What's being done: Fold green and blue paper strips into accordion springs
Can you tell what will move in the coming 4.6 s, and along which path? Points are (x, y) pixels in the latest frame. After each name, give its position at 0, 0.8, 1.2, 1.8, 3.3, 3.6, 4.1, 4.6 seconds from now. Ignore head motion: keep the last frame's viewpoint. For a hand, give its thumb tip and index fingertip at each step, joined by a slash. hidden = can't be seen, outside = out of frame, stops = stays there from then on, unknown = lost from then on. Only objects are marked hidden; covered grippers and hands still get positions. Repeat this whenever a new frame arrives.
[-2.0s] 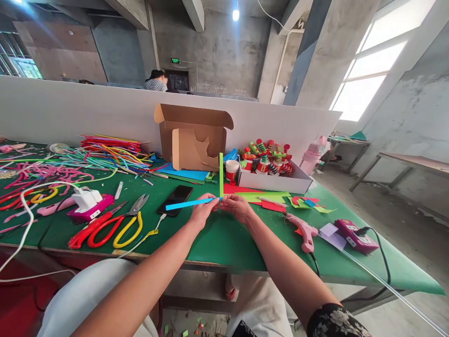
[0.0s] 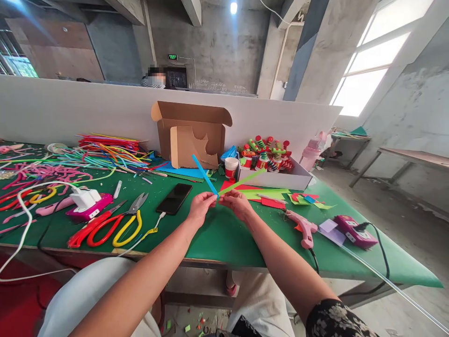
green paper strip: (242, 182) (223, 215) (208, 221) (205, 221) (192, 198) (190, 193) (195, 182) (203, 175)
blue paper strip: (206, 176) (208, 173) (208, 173) (204, 176) (221, 169) (225, 170) (231, 177) (243, 182)

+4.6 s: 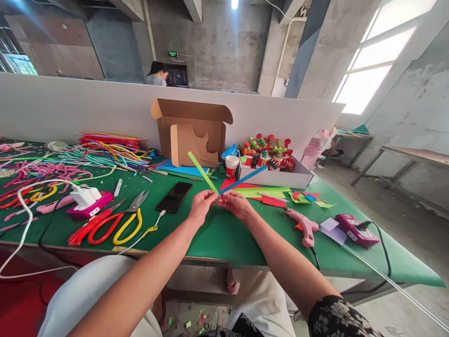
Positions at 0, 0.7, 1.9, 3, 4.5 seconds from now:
green paper strip: (203, 173) (207, 172) (225, 170) (236, 179) (203, 219)
blue paper strip: (243, 180) (200, 216) (191, 189) (202, 180) (203, 177)

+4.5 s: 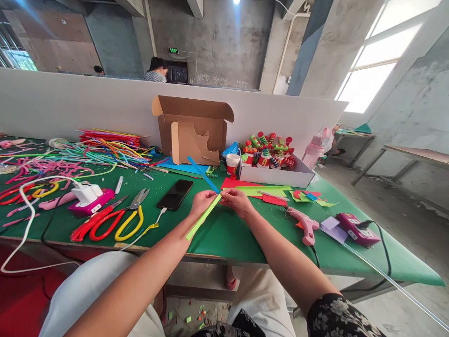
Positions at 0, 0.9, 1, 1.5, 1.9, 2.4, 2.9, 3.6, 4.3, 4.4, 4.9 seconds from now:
green paper strip: (204, 216) (199, 186) (196, 192) (194, 191) (195, 188) (203, 178) stops
blue paper strip: (204, 175) (226, 168) (224, 168) (224, 170) (227, 170) (239, 177) (240, 177) (243, 179) (234, 199) (226, 206) (207, 219)

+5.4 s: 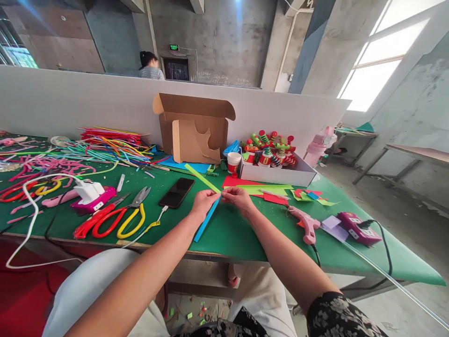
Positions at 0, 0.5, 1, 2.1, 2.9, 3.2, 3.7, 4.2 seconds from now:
blue paper strip: (207, 220) (207, 220) (208, 219) (206, 220) (208, 218) (208, 220) (206, 217) (213, 229)
left hand: (226, 193)/(220, 197) (223, 191)/(218, 197) (222, 190)/(218, 196) (218, 190)/(214, 196) (220, 189)/(216, 196) (220, 191)/(218, 197) (221, 191)/(217, 195) (234, 200)/(228, 203)
right hand: (220, 193)/(223, 193) (218, 193)/(222, 193) (218, 191)/(221, 192) (214, 191)/(217, 191) (217, 189)/(219, 191) (218, 191)/(220, 192) (217, 191)/(220, 192) (232, 198)/(231, 196)

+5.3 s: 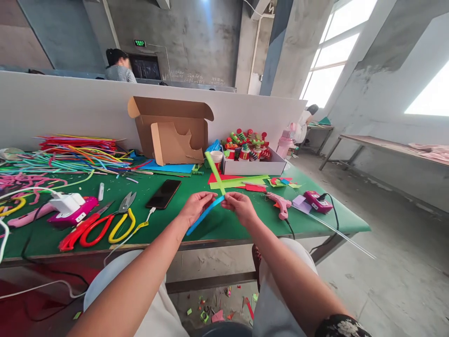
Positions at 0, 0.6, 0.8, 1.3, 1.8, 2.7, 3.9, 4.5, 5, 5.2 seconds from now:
green paper strip: (216, 173) (230, 175) (231, 178) (237, 184) (243, 188) (215, 220) (205, 226) (192, 205) (191, 201) (192, 201)
blue paper strip: (205, 214) (194, 189) (196, 187) (200, 182) (204, 180) (205, 180) (204, 181) (219, 171) (222, 173) (221, 175)

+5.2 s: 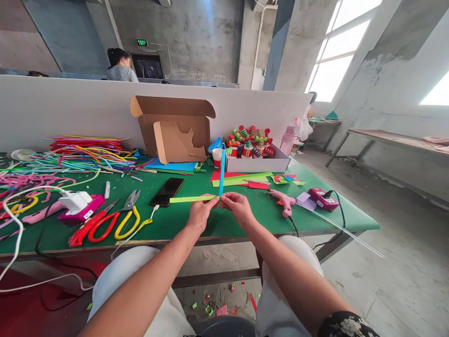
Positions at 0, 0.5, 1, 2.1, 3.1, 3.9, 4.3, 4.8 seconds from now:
green paper strip: (194, 198) (197, 190) (202, 182) (220, 186) (218, 183) (208, 178) stops
blue paper strip: (222, 172) (227, 173) (241, 185) (251, 211) (249, 200) (242, 192) (208, 220) (205, 219)
left hand: (221, 196)/(218, 200) (223, 196)/(220, 198) (224, 198)/(220, 201) (225, 211)/(218, 214) (224, 210)/(217, 212) (223, 199)/(219, 202) stops
right hand: (220, 196)/(221, 198) (220, 197)/(221, 198) (221, 196)/(225, 199) (229, 194)/(224, 196) (245, 181)/(246, 186) (220, 197)/(221, 200) stops

